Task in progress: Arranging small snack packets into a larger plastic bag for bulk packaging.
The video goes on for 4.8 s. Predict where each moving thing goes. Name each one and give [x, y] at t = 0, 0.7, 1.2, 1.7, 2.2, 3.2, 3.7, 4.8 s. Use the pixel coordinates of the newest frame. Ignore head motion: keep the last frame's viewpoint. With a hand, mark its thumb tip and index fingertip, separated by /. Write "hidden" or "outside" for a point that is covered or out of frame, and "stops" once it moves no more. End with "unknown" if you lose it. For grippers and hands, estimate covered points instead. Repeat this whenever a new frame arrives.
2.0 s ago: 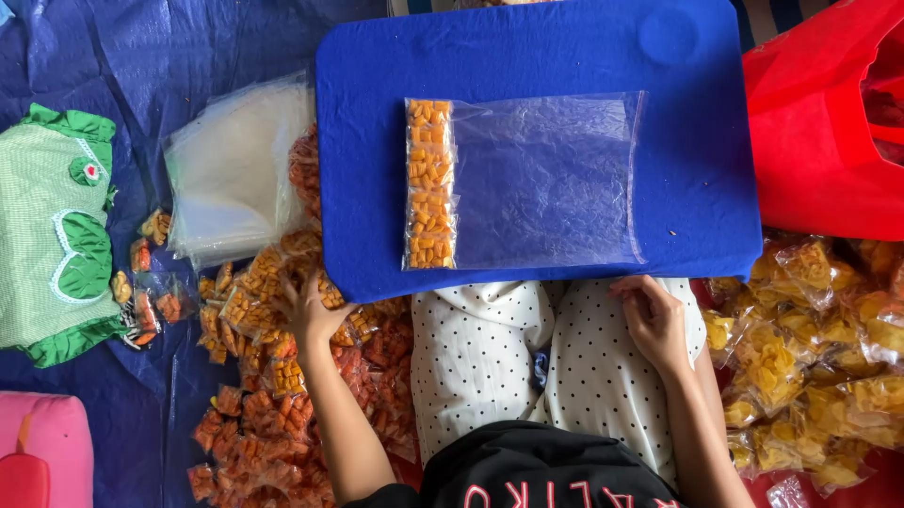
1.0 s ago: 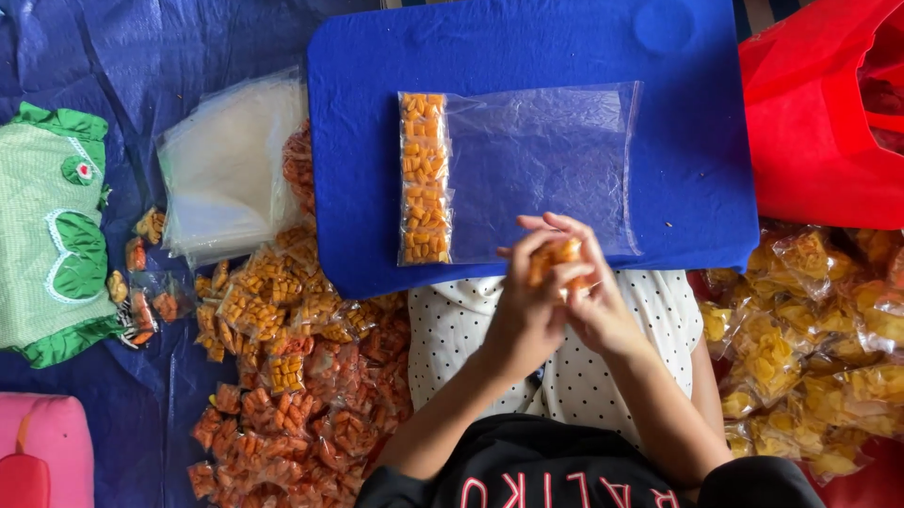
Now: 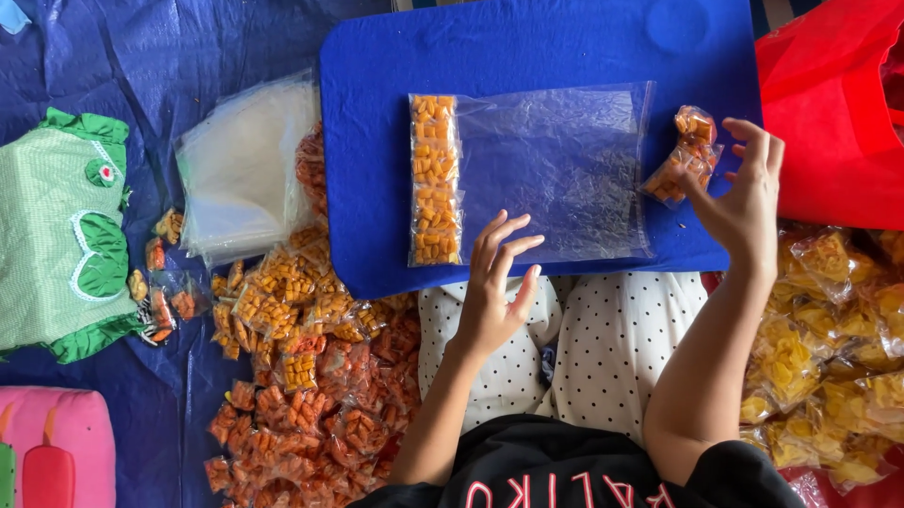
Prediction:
small orange snack packet: [668, 182] [611, 239] [584, 245] [578, 258] [578, 241] [569, 243] [550, 235] [554, 266]
left hand: [536, 269]/[539, 240] [594, 263]/[583, 248] [568, 263]/[557, 254] [573, 255]/[561, 238] [585, 282]/[568, 262] [560, 254]/[549, 250] [549, 248]/[533, 209] [528, 236]/[547, 247]
right hand: [668, 170]/[729, 123] [598, 278]/[606, 219] [583, 278]/[578, 230] [569, 239]/[574, 235] [595, 208]/[600, 216] [587, 211]/[590, 222] [585, 256]/[590, 200] [558, 233]/[553, 245]

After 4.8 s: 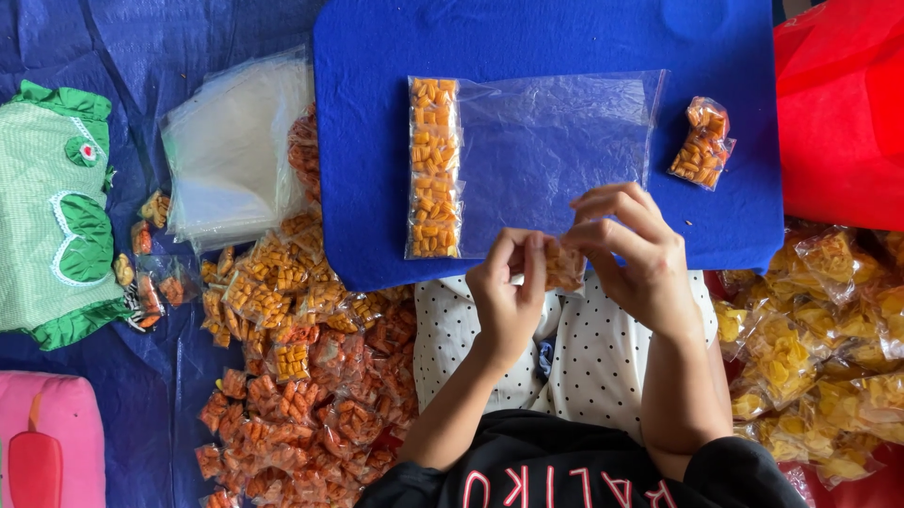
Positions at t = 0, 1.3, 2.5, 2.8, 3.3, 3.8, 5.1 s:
small orange snack packet: [561, 264] [539, 246] [582, 278] [585, 287] [592, 311] [598, 323] [600, 302]
left hand: [534, 233]/[553, 244] [535, 237]/[530, 218] [542, 260]/[545, 244] [549, 287]/[552, 273] [551, 308]/[552, 308] [557, 317]/[556, 324] [562, 315]/[568, 317]
right hand: [565, 229]/[560, 243] [675, 210]/[600, 170] [608, 249]/[615, 239] [623, 271]/[623, 259] [633, 290]/[629, 288] [643, 302]/[633, 298] [607, 308]/[620, 229]

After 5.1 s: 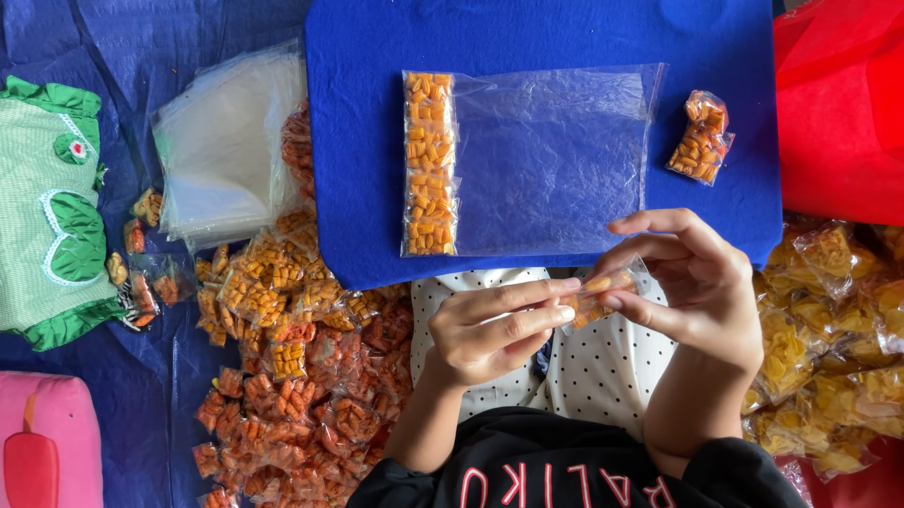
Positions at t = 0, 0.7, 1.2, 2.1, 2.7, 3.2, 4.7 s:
small orange snack packet: [599, 296] [586, 277] [577, 279] [549, 233] [526, 199] [536, 203] [536, 203]
small orange snack packet: [706, 110] [706, 110] [706, 110] [706, 110] [714, 99] [582, 184] [557, 197]
left hand: [560, 310]/[567, 312] [576, 302]/[560, 289] [563, 289]/[552, 268] [539, 237]/[520, 216] [527, 214]/[506, 180] [598, 201]/[581, 176] [566, 202]/[548, 189]
right hand: [606, 303]/[620, 223] [612, 283]/[623, 218] [600, 277]/[607, 260] [596, 185]/[581, 197] [704, 137]/[700, 113] [574, 216]/[599, 162] [554, 224]/[567, 185]

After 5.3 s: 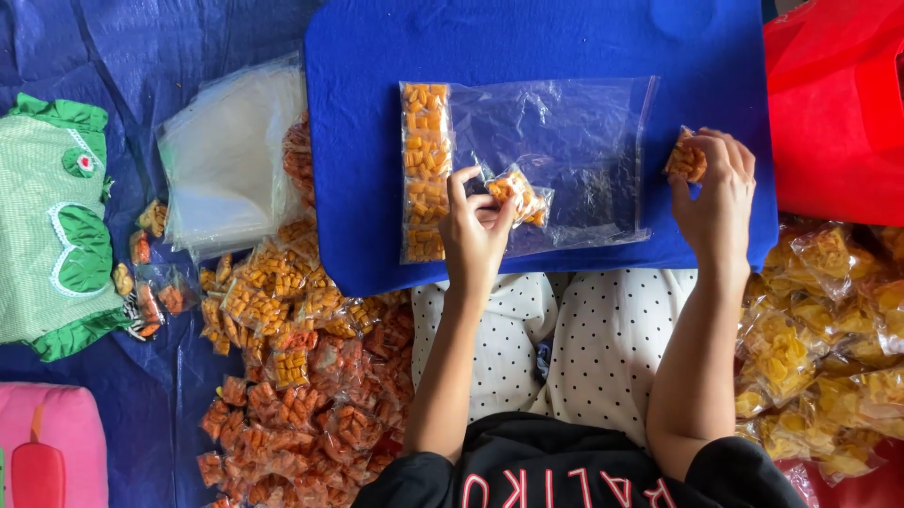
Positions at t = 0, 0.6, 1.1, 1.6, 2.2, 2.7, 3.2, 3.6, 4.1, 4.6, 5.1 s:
small orange snack packet: [534, 207] [534, 207] hidden hidden hidden hidden [532, 211] [544, 224] [614, 198] [712, 166] [718, 166]
small orange snack packet: [511, 190] [508, 182] [508, 182] [508, 182] [508, 182] [508, 182] [516, 188] [541, 215] [614, 191] [709, 161] [712, 160]
small orange snack packet: [688, 157] [597, 183] [565, 206] [562, 212] [569, 215] [556, 211] [671, 145] [550, 222] [616, 191] [708, 160] [654, 159]
left hand: [515, 201]/[480, 169] [588, 204]/[571, 173] [562, 209]/[549, 194] [531, 197]/[539, 195] [553, 215]/[543, 178] [557, 229]/[550, 184] [537, 220]/[510, 168] [547, 241]/[529, 171] [559, 243]/[542, 190] [568, 215]/[570, 219] [580, 209]/[580, 209]
right hand: [680, 184]/[686, 146] [592, 196]/[594, 177] [573, 202]/[577, 200] [583, 196]/[578, 200] [563, 222]/[573, 205] [566, 218]/[569, 203] [686, 148]/[700, 131] [562, 223]/[552, 207] [639, 205]/[635, 188] [712, 172]/[727, 159] [666, 162]/[677, 135]

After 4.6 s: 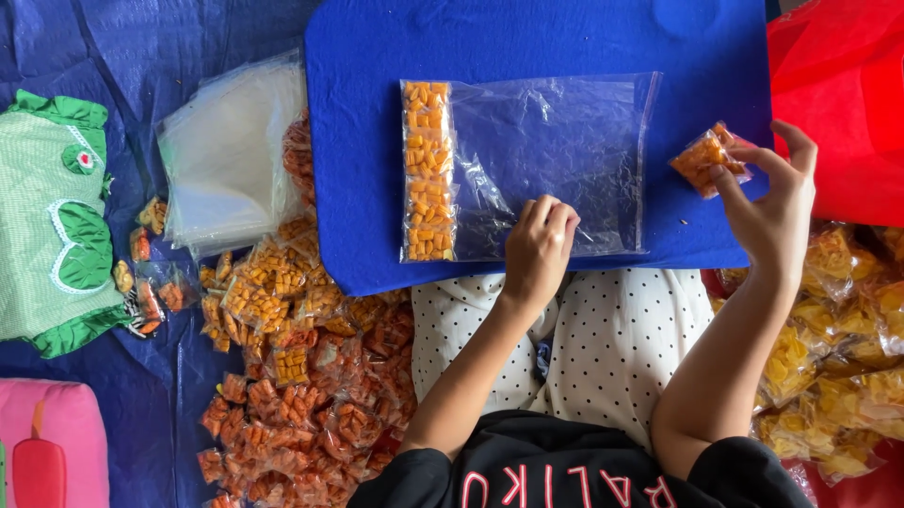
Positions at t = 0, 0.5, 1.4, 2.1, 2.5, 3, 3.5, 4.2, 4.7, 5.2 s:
small orange snack packet: [709, 161] [712, 160] [718, 158] [718, 158] [718, 158] [718, 158] [718, 158] [723, 153] [616, 209] [692, 132]
small orange snack packet: [708, 159] [654, 158] [495, 121] [476, 104] stops
left hand: [568, 215]/[569, 219] [579, 209]/[580, 209] [447, 118]/[431, 81] [474, 129]/[456, 79] [476, 134]/[472, 85] [482, 138]/[476, 88] [483, 140]/[482, 92] [529, 157]/[506, 90] [595, 225]/[593, 205] [570, 215]/[577, 200]
right hand: [712, 172]/[727, 158] [666, 161]/[677, 134] [514, 138]/[538, 105] [496, 127]/[499, 117] [503, 128]/[487, 111] [515, 130]/[484, 110] [534, 156]/[498, 135] [710, 162]/[747, 117] [638, 220]/[633, 215] [692, 142]/[743, 118]

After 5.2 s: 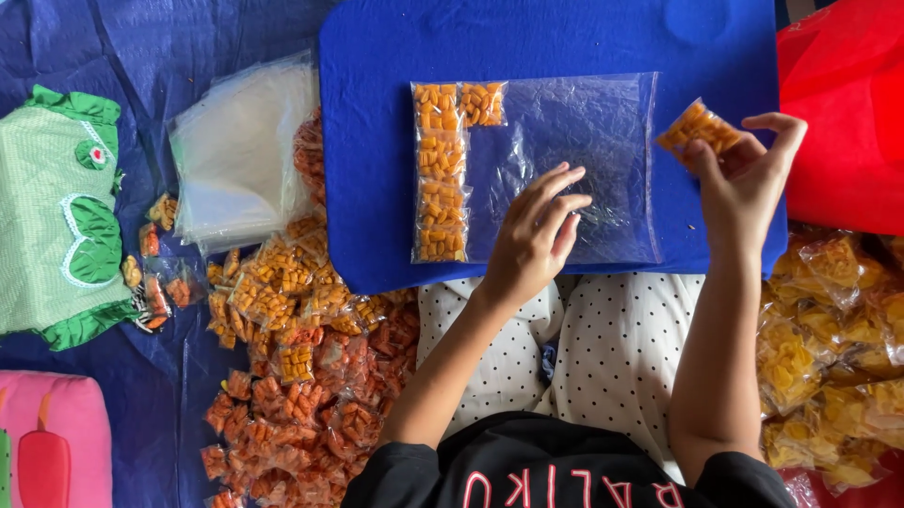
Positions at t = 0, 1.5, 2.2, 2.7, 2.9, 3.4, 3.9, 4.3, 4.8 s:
small orange snack packet: [732, 167] [732, 167] [732, 167] [732, 167] [732, 167] [732, 167] [732, 167] [724, 171] [605, 217]
small orange snack packet: [699, 134] [518, 145] [485, 136] stops
left hand: [577, 214]/[584, 199] [470, 155]/[462, 113] [496, 158]/[477, 108] [498, 159]/[483, 109] [499, 159]/[484, 109] [503, 164]/[488, 112] [507, 165]/[487, 113] [524, 165]/[486, 108] [596, 237]/[589, 215]
right hand: [699, 144]/[750, 121] [537, 146]/[530, 120] [497, 131]/[510, 115] [504, 162]/[503, 153] [496, 163]/[498, 147] [505, 154]/[502, 148] [649, 136]/[641, 122] [705, 197]/[743, 165] [602, 248]/[616, 201]

